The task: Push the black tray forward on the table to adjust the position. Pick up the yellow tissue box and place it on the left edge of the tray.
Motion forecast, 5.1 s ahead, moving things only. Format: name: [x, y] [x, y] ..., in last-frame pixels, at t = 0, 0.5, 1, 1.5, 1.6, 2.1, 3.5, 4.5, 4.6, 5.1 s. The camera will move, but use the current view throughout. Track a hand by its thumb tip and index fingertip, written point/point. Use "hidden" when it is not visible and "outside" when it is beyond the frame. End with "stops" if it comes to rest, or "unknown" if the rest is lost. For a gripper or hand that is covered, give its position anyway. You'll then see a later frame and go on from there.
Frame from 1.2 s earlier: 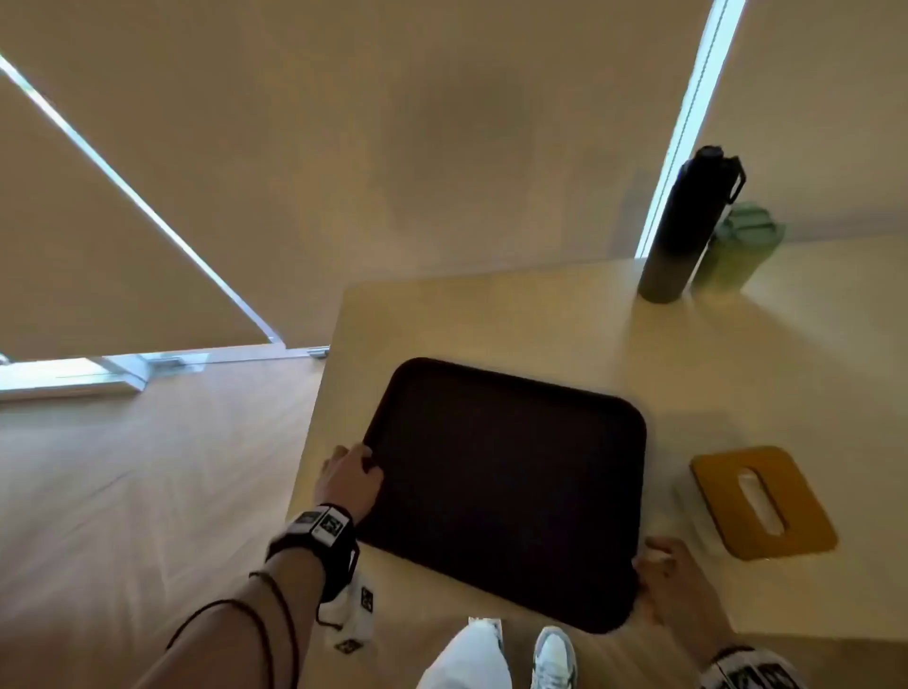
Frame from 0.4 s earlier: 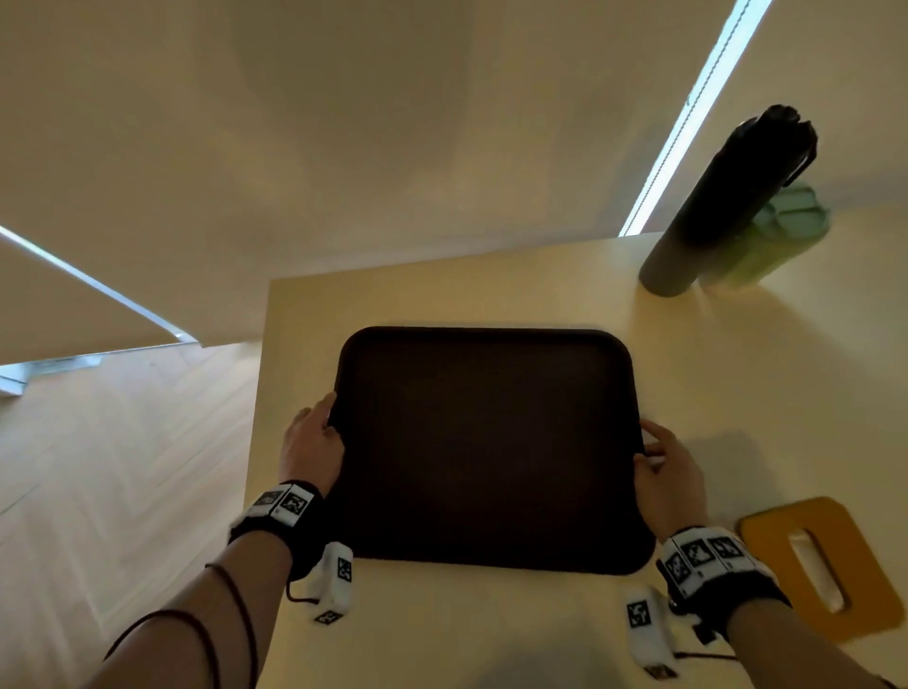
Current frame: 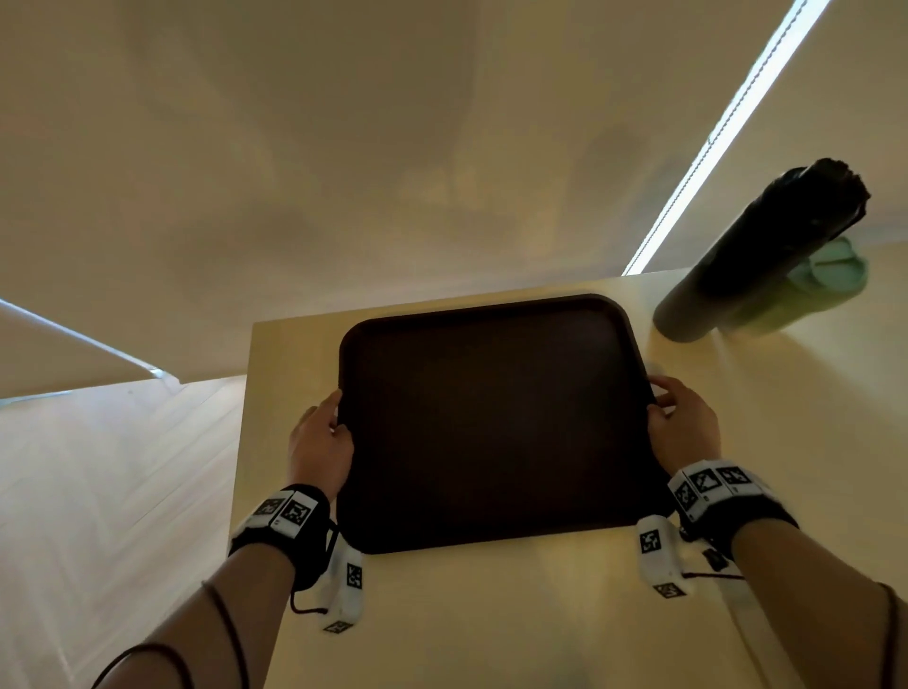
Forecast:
black tray: [497, 420] [502, 398] [504, 397] [506, 389] stops
yellow-lidded tissue box: [846, 661] [846, 661] [846, 661] [846, 661] [846, 661] [865, 671] [275, 343] [273, 334] stops
left hand: [337, 425]/[339, 387] [353, 402]/[351, 367] [353, 404]/[352, 366] [520, 476]/[522, 457] [598, 530]/[600, 513] [844, 657]/[808, 615] [226, 348]/[231, 347] [212, 306]/[229, 306] [218, 304]/[235, 304] [221, 330]/[233, 325]
right hand: [655, 408]/[644, 378] [660, 381]/[651, 352] [660, 385]/[652, 352] [720, 454]/[724, 430] [783, 489]/[788, 462] outside [314, 323]/[325, 331] [323, 325]/[351, 318] [308, 337]/[337, 330] [307, 339]/[314, 318]

